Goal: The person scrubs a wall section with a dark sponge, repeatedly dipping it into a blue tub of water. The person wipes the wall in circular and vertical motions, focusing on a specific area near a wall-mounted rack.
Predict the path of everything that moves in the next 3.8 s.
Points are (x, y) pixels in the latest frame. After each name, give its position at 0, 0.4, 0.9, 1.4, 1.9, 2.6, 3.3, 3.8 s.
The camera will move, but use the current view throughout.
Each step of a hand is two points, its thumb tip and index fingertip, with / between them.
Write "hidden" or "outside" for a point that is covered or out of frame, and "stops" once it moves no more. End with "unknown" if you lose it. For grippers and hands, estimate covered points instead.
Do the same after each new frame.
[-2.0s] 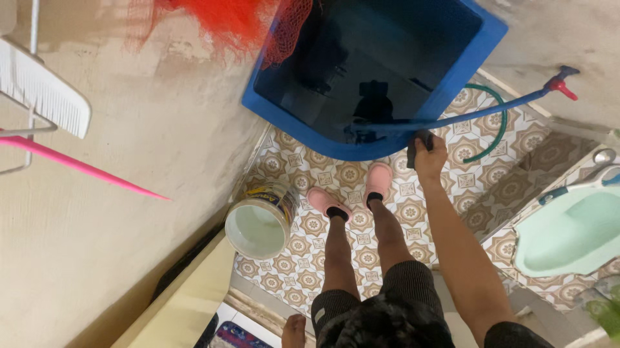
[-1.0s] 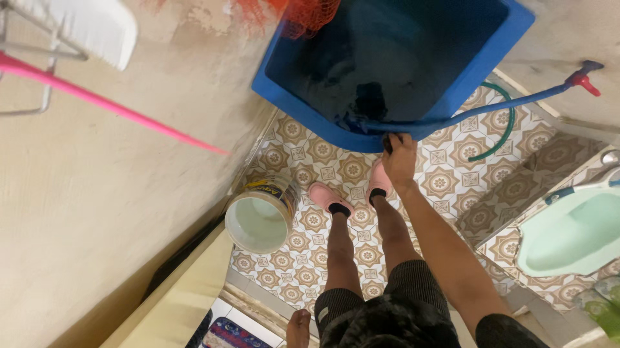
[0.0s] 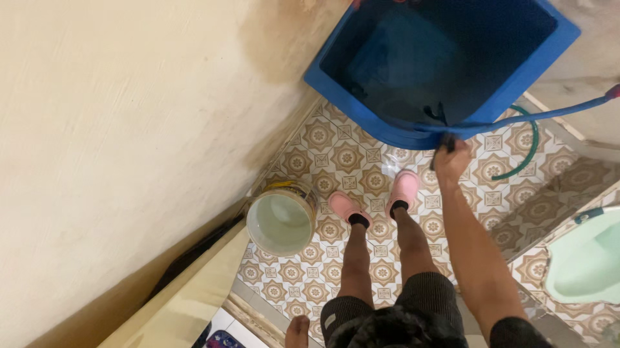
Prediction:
dark gray sponge: (445, 147) (422, 141) (391, 168) (357, 258) (301, 340) (311, 318) (340, 265) (395, 220)
left hand: (309, 309)/(309, 309) (308, 316)/(306, 316) (308, 319)/(305, 317) (305, 289)/(313, 273) (282, 297)/(295, 276) (302, 280)/(302, 263) (296, 226)/(304, 197) (335, 170)/(364, 145)
right hand: (445, 144)/(448, 140) (421, 144)/(424, 134) (397, 160)/(387, 155) (361, 253)/(346, 232) outside/(297, 309) (310, 338)/(298, 281) (344, 292)/(331, 239) (388, 236)/(386, 196)

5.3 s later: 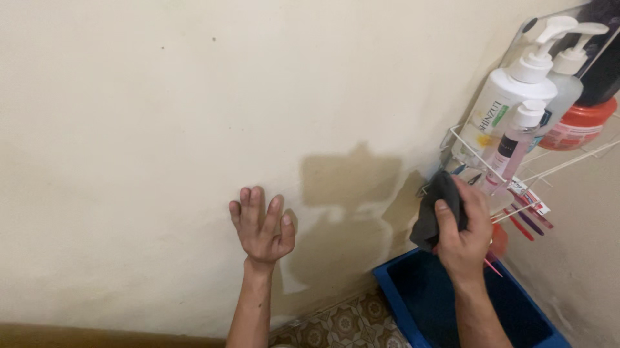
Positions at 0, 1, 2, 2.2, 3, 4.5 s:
dark gray sponge: (436, 211) (441, 108) (429, 137) (451, 79) outside (502, 14)
right hand: (442, 203)/(453, 179) (433, 107)/(447, 80) (424, 128)/(438, 109) (450, 73)/(466, 51) outside (485, 43)/outside

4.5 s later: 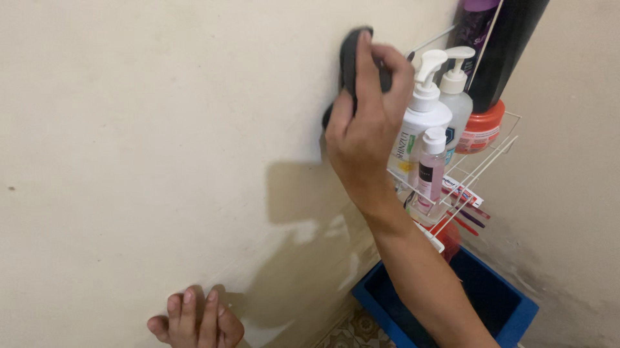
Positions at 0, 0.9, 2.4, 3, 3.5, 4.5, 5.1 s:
dark gray sponge: (354, 75) (326, 138) (299, 42) (278, 56) (260, 174) (287, 111) (244, 188)
left hand: (209, 308)/(211, 291) (211, 305)/(211, 288) (199, 311)/(202, 295) (212, 273)/(204, 253) (185, 249)/(183, 222) (184, 254)/(181, 233) (188, 255)/(183, 234)
right hand: (352, 101)/(363, 49) (325, 154)/(325, 118) (314, 80)/(284, 28) (280, 89)/(272, 57) (260, 191)/(235, 186) (284, 121)/(266, 109) (248, 183)/(230, 179)

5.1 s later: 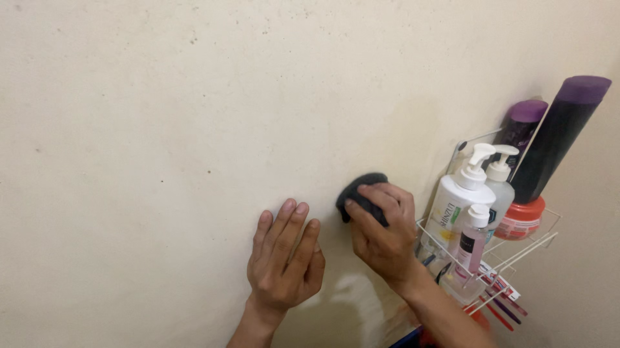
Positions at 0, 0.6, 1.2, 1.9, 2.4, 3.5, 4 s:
dark gray sponge: (363, 198) (424, 144) (340, 199) (359, 155) (354, 150) (292, 139) (295, 143)
left hand: (310, 237)/(315, 219) (298, 248)/(309, 235) (296, 249)/(304, 239) (307, 246)/(311, 231) (305, 248)/(308, 232) (303, 250)/(302, 242) (300, 246)/(299, 234)
right hand: (365, 196)/(357, 188) (415, 153)/(410, 145) (334, 192)/(332, 193) (350, 163)/(354, 151) (346, 164)/(345, 147) (281, 148)/(285, 135) (292, 149)/(300, 141)

